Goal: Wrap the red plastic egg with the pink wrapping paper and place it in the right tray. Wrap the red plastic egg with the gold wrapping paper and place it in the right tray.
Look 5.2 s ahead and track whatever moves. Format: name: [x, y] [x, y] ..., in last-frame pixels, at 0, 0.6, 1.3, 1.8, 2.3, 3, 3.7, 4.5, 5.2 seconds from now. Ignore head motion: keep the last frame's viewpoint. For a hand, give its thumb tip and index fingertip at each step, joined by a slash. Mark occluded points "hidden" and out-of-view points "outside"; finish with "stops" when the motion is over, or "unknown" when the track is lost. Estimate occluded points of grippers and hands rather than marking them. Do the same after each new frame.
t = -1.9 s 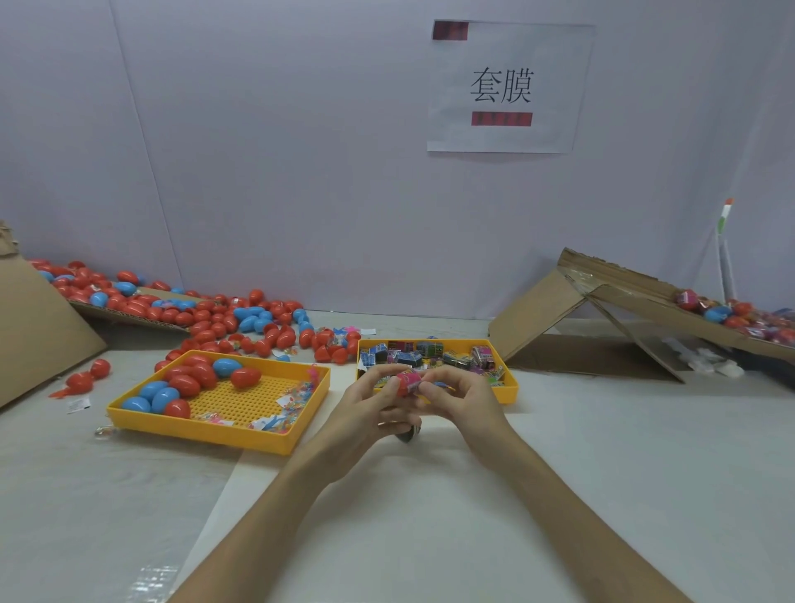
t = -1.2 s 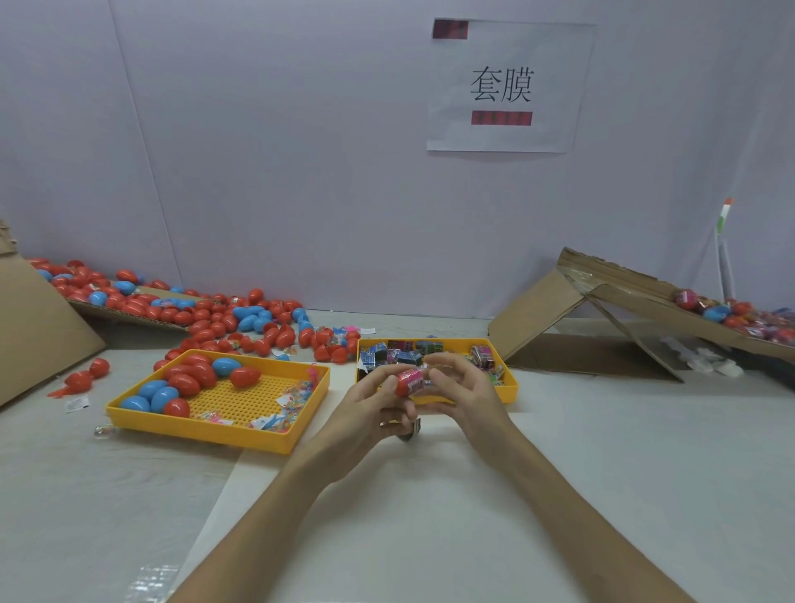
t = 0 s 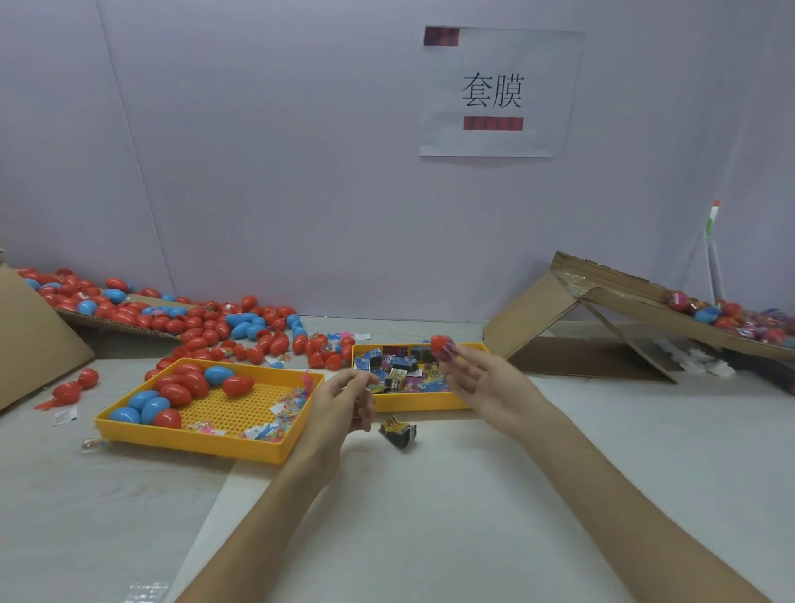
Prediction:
red plastic egg: [237, 385] [237, 385] [250, 390] [258, 393] [363, 404] [375, 432] [376, 422] [379, 408] [379, 409]
gold wrapper sleeve: [395, 426] [395, 426] [391, 424] [392, 427] [395, 426] [389, 432] [423, 423] [409, 406] [411, 405]
left hand: [365, 374]/[381, 383] [359, 373]/[374, 384] [274, 368]/[274, 349] [256, 395]/[262, 385] [393, 421]/[396, 398] [413, 442]/[418, 428] [423, 430]/[413, 406] [414, 402]/[410, 414] [409, 399]/[409, 409]
right hand: [451, 349]/[443, 348] [507, 355]/[491, 349] [408, 431]/[398, 433] [408, 428]/[399, 428] [407, 430]/[396, 428] [404, 438]/[397, 431] [418, 412]/[414, 407] [405, 405]/[412, 407] [417, 405]/[409, 392]

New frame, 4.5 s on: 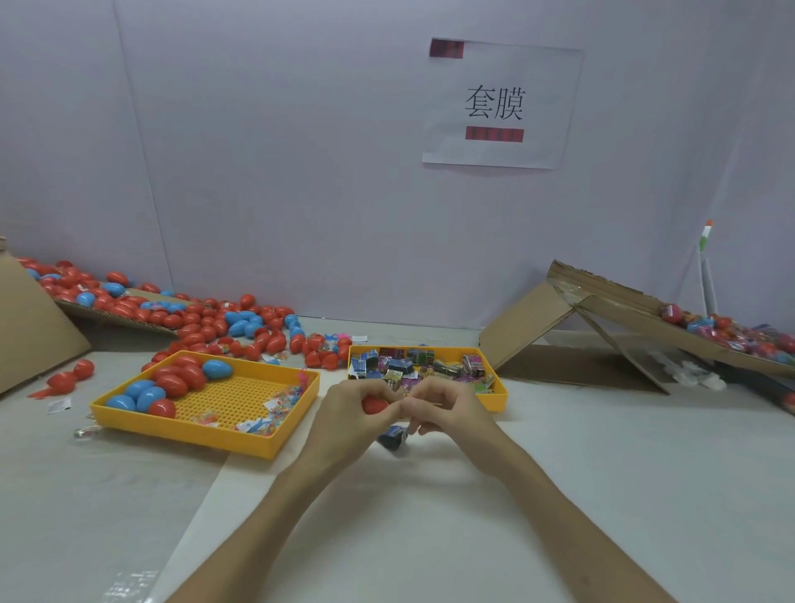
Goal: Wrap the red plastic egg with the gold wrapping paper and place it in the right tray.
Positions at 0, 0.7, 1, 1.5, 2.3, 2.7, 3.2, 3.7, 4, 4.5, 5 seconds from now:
red plastic egg: [374, 404] [373, 406] [370, 403] [369, 404] [374, 409] [388, 393] [393, 394] [392, 403] [388, 401] [391, 396] [392, 391]
gold wrapper sleeve: [404, 404] [406, 403] [405, 400] [409, 395] [404, 403] [419, 387] [420, 394] [408, 398] stops
left hand: [409, 400]/[404, 412] [403, 398]/[403, 408] [402, 394]/[400, 406] [400, 396]/[397, 405] [395, 410]/[399, 418] [390, 388]/[395, 374] [386, 380]/[405, 383] [389, 384]/[404, 390] [388, 380]/[398, 394] [392, 379]/[399, 383] [398, 394]/[401, 378]
right hand: [399, 403]/[406, 406] [411, 405]/[404, 391] [404, 401]/[410, 403] [416, 394]/[415, 377] [409, 403]/[409, 388] [428, 388]/[426, 361] [425, 391]/[422, 362] [415, 398]/[414, 383] [412, 394]/[414, 388] stops

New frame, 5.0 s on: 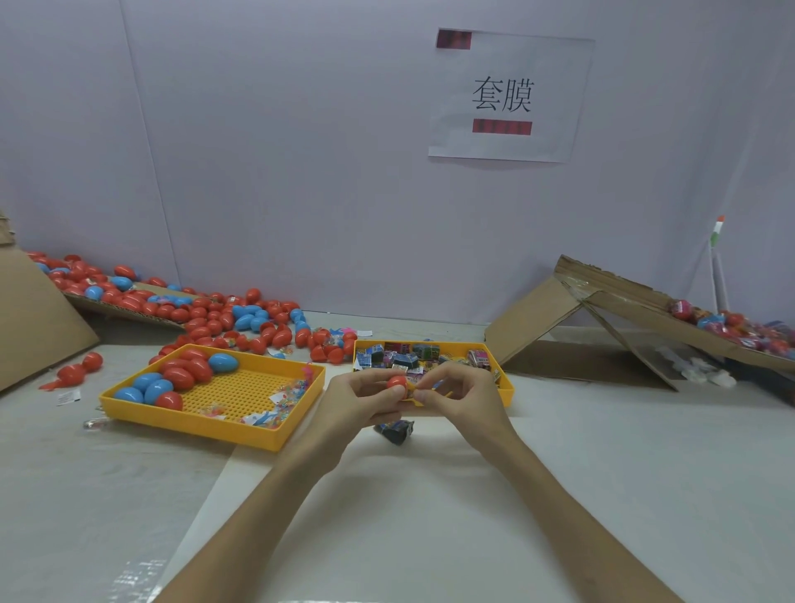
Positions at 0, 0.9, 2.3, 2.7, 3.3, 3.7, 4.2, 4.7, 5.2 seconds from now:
gold wrapper sleeve: [410, 389] [411, 392] [405, 390] [410, 390] [410, 387] [408, 387] [407, 391] [406, 384] [401, 375]
left hand: [404, 388]/[407, 373] [406, 392]/[406, 374] [400, 392]/[400, 378] [407, 395]/[406, 375] [405, 395]/[405, 376] [403, 394]/[402, 374] [405, 397]/[402, 378] [402, 389]/[400, 382] [401, 381]/[399, 391]
right hand: [413, 392]/[418, 388] [411, 392]/[412, 390] [412, 395]/[409, 394] [410, 394]/[411, 386] [411, 397]/[410, 388] [411, 394]/[412, 389] [408, 397]/[409, 393] [408, 389]/[416, 386] [403, 397]/[401, 376]

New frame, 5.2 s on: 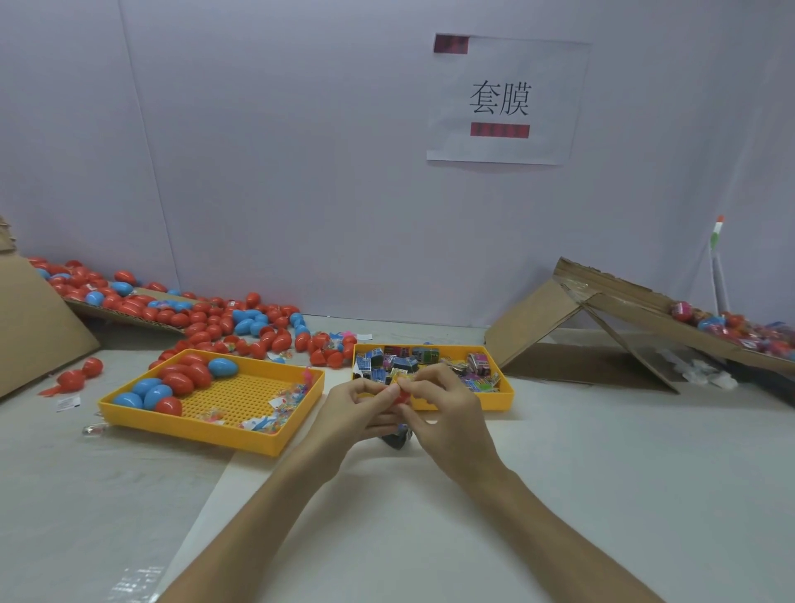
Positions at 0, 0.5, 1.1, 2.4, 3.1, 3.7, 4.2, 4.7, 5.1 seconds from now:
left hand: [400, 384]/[398, 394] [400, 380]/[402, 385] [403, 379]/[405, 386] [400, 376]/[410, 382] [404, 380]/[416, 385] [392, 376]/[404, 366] [401, 388]/[410, 372] stops
right hand: [402, 401]/[400, 379] [404, 394]/[406, 363] [413, 392]/[414, 374] [411, 387]/[411, 364] [413, 389]/[412, 368] [413, 378]/[414, 341] [409, 386]/[410, 366] [403, 387]/[407, 359] [409, 386]/[407, 360]

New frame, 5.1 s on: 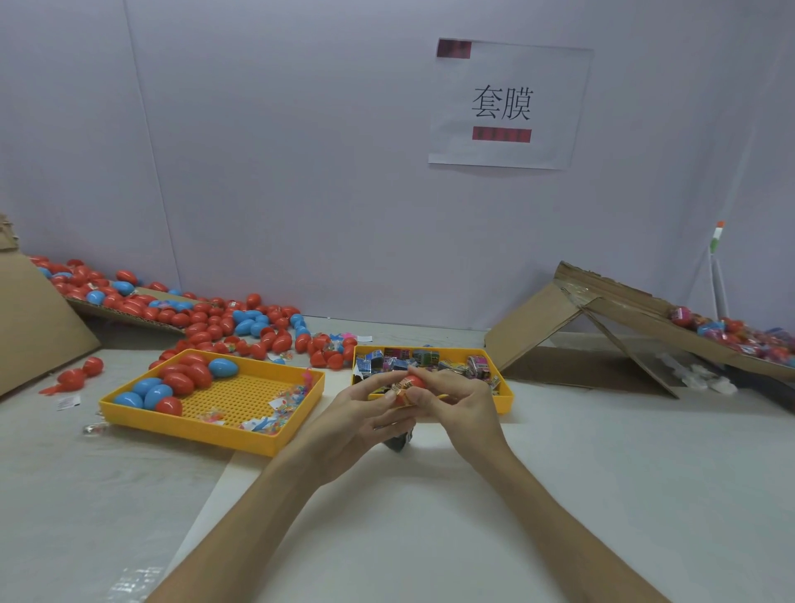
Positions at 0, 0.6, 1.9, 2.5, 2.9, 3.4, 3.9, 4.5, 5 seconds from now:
left hand: [407, 393]/[416, 373] [410, 397]/[419, 376] [414, 409]/[412, 377] [394, 382]/[405, 368] [395, 378]/[409, 372] [398, 377]/[412, 385] [398, 381]/[420, 377] [401, 383]/[415, 382] [384, 379]/[405, 396]
right hand: [409, 388]/[408, 362] [414, 381]/[412, 374] [423, 373]/[411, 376] [413, 383]/[413, 369] [416, 383]/[415, 378] [406, 389]/[414, 376] [414, 385]/[419, 389] [407, 397]/[418, 391] [404, 393]/[405, 383]

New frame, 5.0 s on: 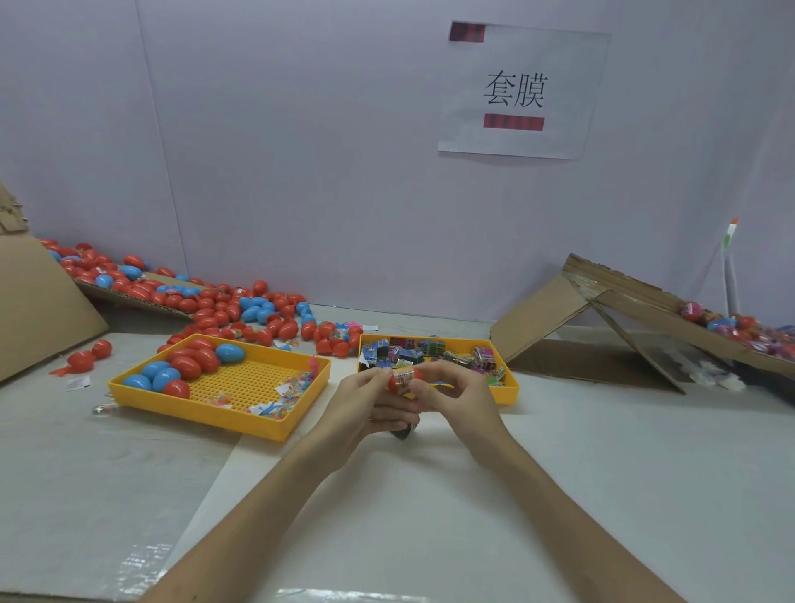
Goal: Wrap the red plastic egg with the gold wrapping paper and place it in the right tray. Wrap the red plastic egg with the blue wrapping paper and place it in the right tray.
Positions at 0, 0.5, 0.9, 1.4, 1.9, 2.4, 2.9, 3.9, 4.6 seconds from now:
red plastic egg: [402, 380] [412, 376] [416, 378] [416, 378] [450, 341] [447, 353] [446, 349] hidden hidden
gold wrapper sleeve: [402, 379] [412, 373] [416, 376] [416, 377] [451, 345] [449, 357] [452, 352] hidden hidden
red plastic egg: [206, 359] [206, 359] [206, 359] [206, 359] [206, 359] [213, 359] [237, 365] [274, 337] [397, 369]
blue plastic egg: [229, 353] [229, 353] [229, 353] [229, 353] [229, 353] [229, 353] [229, 353] [293, 361] [293, 360]
left hand: [390, 367]/[411, 384] [411, 378]/[413, 360] [409, 381]/[410, 361] [407, 371]/[411, 362] [316, 335]/[312, 321] [232, 360]/[210, 343] [252, 369]/[233, 353] [285, 357]/[272, 325] [399, 389]/[412, 345]
right hand: [410, 381]/[411, 371] [417, 376]/[414, 373] [424, 376]/[416, 371] [424, 368]/[415, 358] [460, 344]/[457, 342] [459, 351]/[458, 351] [458, 342]/[447, 349] [504, 327]/[491, 318] [423, 413]/[406, 413]

